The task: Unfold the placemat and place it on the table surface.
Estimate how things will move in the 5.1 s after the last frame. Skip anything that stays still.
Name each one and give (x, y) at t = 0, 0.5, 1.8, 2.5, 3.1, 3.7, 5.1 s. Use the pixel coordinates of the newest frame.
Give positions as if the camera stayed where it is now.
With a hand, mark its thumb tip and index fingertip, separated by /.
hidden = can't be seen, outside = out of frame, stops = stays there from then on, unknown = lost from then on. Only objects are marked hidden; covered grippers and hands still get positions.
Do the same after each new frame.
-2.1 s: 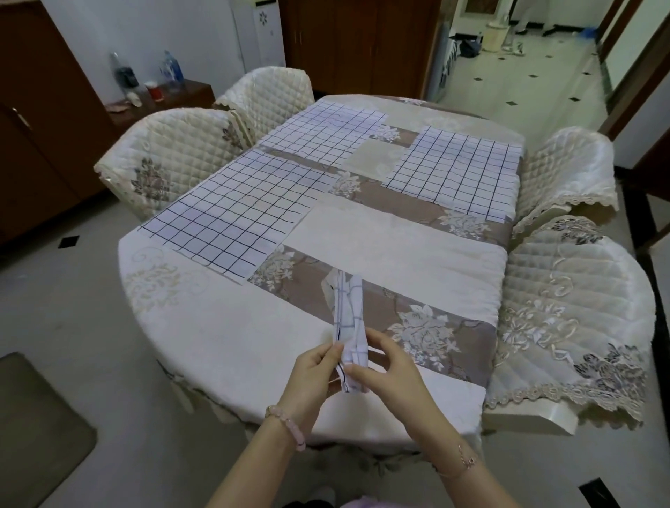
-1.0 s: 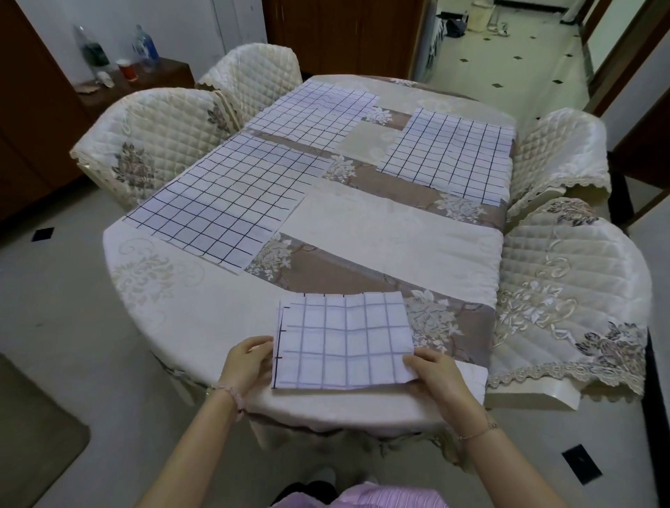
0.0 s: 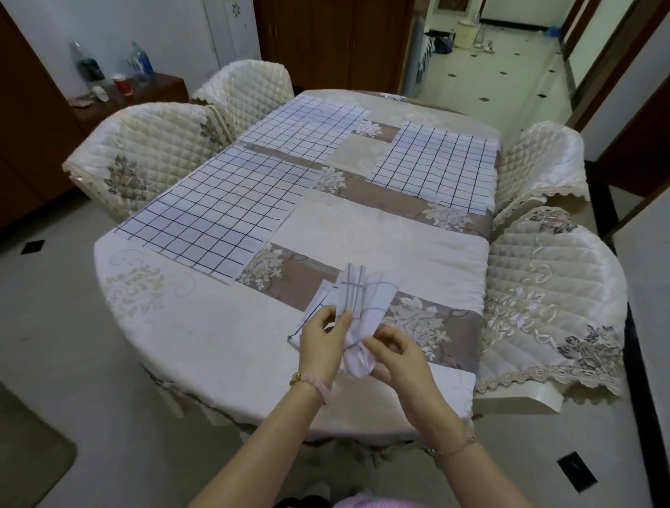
white grid-pattern placemat: (351, 314) (344, 304) (306, 366) (318, 366) (300, 344) (327, 340) (517, 353)
left hand: (348, 312)/(349, 327) (285, 320)/(288, 318) (239, 319)/(224, 310) (305, 339)/(303, 347) (165, 377)/(167, 373) (199, 307)/(198, 318) (364, 333)/(377, 336)
right hand: (362, 338)/(364, 336) (376, 356)/(378, 351) (376, 362)/(370, 375) (378, 350)/(378, 356) (423, 359)/(424, 349) (460, 315)/(463, 337) (666, 255)/(653, 260)

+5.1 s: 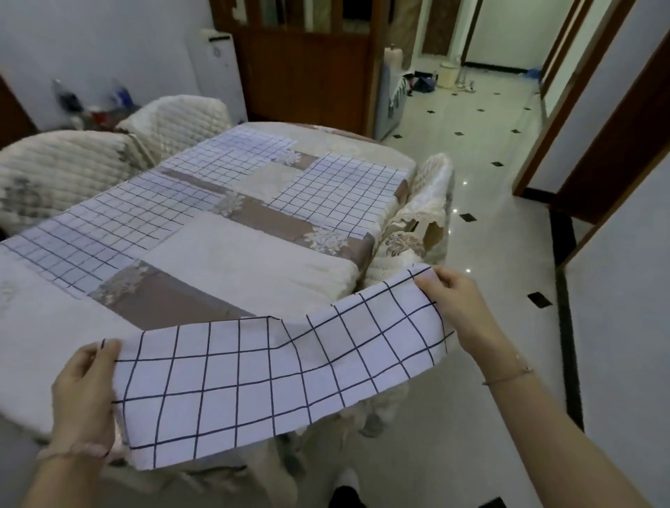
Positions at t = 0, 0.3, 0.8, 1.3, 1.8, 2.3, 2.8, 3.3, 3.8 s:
white grid-pattern placemat: (291, 372) (275, 330) (218, 263) (222, 260) (249, 284) (257, 287) stops
left hand: (107, 345)/(116, 348) (118, 340)/(128, 344) (49, 289)/(59, 291) (121, 326)/(130, 325) (194, 361)/(173, 368) (207, 363)/(173, 368) (265, 306)/(240, 308) (227, 323)/(198, 317) (229, 328)/(196, 320)
right hand: (415, 275)/(409, 280) (359, 227)/(357, 234) (277, 173)/(277, 180) (290, 202)/(289, 203) (310, 232)/(308, 234) (314, 233)/(314, 227) (290, 248)/(278, 242) (297, 243)/(285, 233) (315, 259)/(301, 249)

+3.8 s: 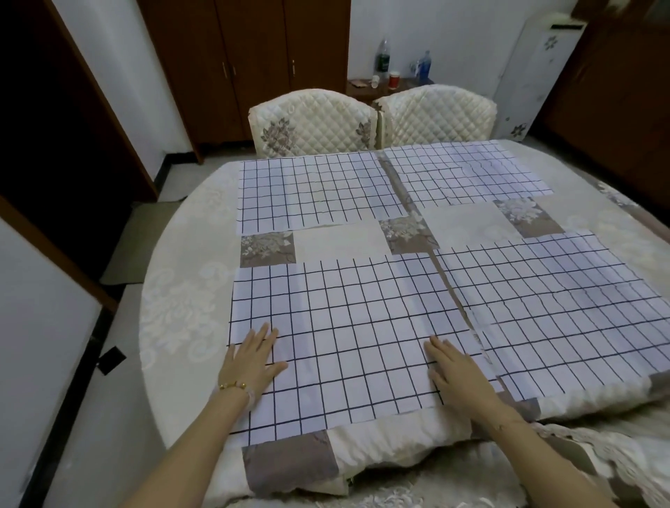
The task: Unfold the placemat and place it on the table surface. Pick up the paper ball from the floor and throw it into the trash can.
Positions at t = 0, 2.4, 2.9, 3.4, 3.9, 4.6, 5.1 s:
crumpled white paper ball: hidden (657, 502) (657, 502) (657, 502) (655, 502) outside outside
crumpled white paper ball: hidden (591, 434) (591, 434) (591, 434) (588, 439) outside outside

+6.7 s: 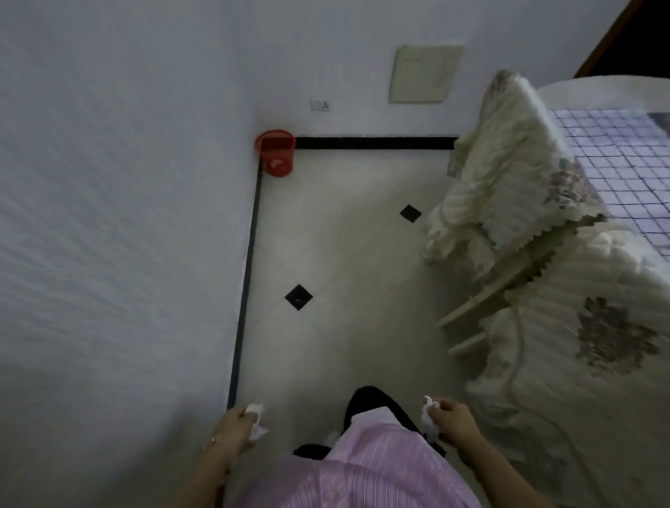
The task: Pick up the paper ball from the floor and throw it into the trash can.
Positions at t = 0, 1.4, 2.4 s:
crumpled white paper ball: hidden (353, 116) (284, 99)
crumpled white paper ball: hidden (264, 80) (264, 106)

